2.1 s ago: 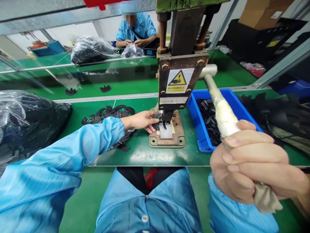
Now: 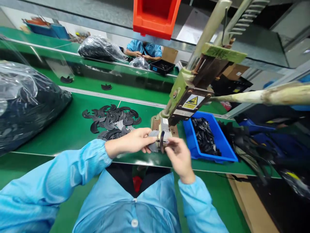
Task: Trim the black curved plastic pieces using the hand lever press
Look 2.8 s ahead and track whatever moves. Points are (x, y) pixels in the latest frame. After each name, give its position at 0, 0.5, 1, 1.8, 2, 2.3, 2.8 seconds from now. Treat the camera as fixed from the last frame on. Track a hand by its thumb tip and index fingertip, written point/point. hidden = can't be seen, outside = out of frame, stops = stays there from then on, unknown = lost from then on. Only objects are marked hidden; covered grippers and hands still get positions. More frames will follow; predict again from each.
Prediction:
black curved piece with grey insert: (159, 140) (166, 158) (166, 164) (166, 160) (164, 156) (147, 112) hidden
left hand: (162, 139)/(154, 142) (167, 154)/(160, 156) (159, 155)/(152, 149) (159, 160)/(153, 158) (158, 157)/(152, 156) (149, 114)/(142, 114) (137, 99)/(134, 98)
right hand: (169, 145)/(172, 138) (160, 156)/(160, 155) (158, 162)/(157, 160) (154, 161)/(155, 156) (155, 160)/(155, 155) (164, 153)/(162, 148) (165, 152)/(162, 148)

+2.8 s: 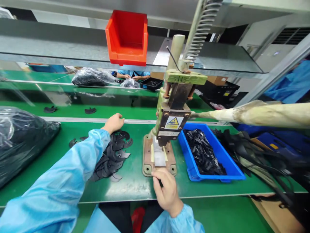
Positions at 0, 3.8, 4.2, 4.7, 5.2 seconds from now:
black curved plastic piece: hidden (136, 189) (132, 190) (128, 195) (148, 176)
left hand: (125, 120)/(122, 118) (136, 194)/(137, 179) (131, 195)/(133, 187) (127, 199)/(130, 192) (143, 183)/(144, 172)
right hand: (156, 180)/(152, 175) (142, 190)/(139, 184) (139, 189)/(137, 192) (137, 189)/(134, 194) (155, 180)/(154, 173)

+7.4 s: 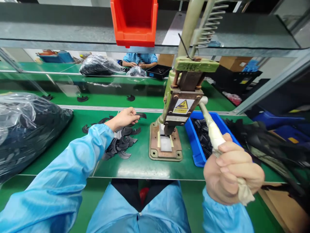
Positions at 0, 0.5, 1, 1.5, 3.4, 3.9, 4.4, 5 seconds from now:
flat grey-black crescent piece: (141, 115) (158, 132) (160, 133) (159, 134) hidden hidden (153, 137) (157, 134)
left hand: (142, 119)/(136, 117) (161, 128)/(155, 133) (166, 135)/(161, 134) (165, 137)/(163, 135) (150, 134)/(138, 128) unknown

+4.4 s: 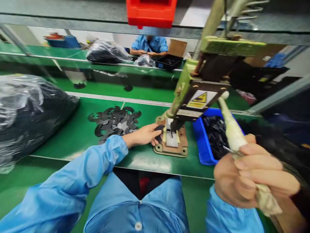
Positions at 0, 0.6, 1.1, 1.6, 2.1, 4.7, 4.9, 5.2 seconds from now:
tape-wrapped press lever: hidden (237, 137) (238, 136) (237, 136) outside hidden hidden (294, 87)
black curved plastic piece: (171, 131) (171, 131) (171, 131) (171, 131) (170, 131) (144, 151) (150, 155) (147, 161)
flat grey-black crescent piece: (159, 131) (164, 129) (165, 129) (165, 129) (164, 130) (140, 154) (140, 157) (143, 164)
left hand: (162, 132)/(161, 133) (167, 130)/(163, 129) (168, 130)/(163, 129) (168, 131)/(165, 130) (165, 129)/(164, 131) (153, 155)/(141, 157) (152, 158)/(144, 163) (142, 154)/(140, 162)

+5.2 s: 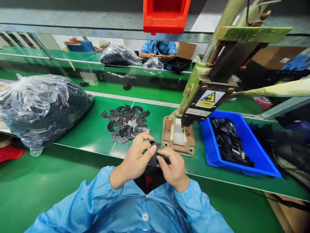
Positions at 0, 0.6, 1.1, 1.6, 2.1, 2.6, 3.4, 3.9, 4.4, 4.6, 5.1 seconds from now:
tape-wrapped press lever: (279, 90) (279, 90) (279, 90) (279, 90) (279, 90) (279, 90) (279, 90) (279, 90) (279, 90) (279, 90) (289, 134)
black curved plastic piece: (157, 153) (159, 154) (165, 152) (158, 94) stops
flat grey-black crescent piece: (154, 155) (154, 154) (158, 152) (158, 94) stops
black curved plastic piece: hidden hidden hidden hidden hidden (238, 143) (166, 164) (166, 166) (173, 138) (175, 129) (179, 131)
left hand: (153, 147)/(150, 155) (155, 145)/(151, 155) (159, 140)/(153, 145) unknown
right hand: (158, 156)/(158, 153) (158, 157)/(157, 155) (169, 158)/(169, 151) (208, 184)/(204, 179) (225, 150)/(226, 143) (241, 143)/(236, 142) (169, 167)/(168, 161) (170, 167)/(169, 164) (185, 161)/(186, 153) (296, 142)/outside outside

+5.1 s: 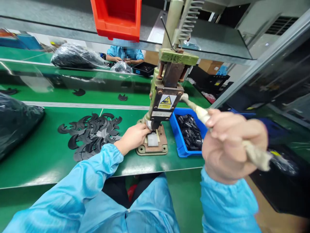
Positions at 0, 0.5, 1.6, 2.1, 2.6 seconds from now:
tape-wrapped press lever: (213, 123) (194, 125) stops
flat grey-black crescent piece: hidden hidden (142, 125) (147, 129) (147, 130)
left hand: (146, 133)/(150, 133) (125, 119)/(126, 116) (145, 127)/(137, 127) (152, 131)/(146, 128) (153, 133)/(149, 130)
right hand: (227, 132)/(227, 139) (198, 154)/(199, 158) (200, 157)/(199, 159) (202, 159)/(199, 159) (202, 159)/(199, 160)

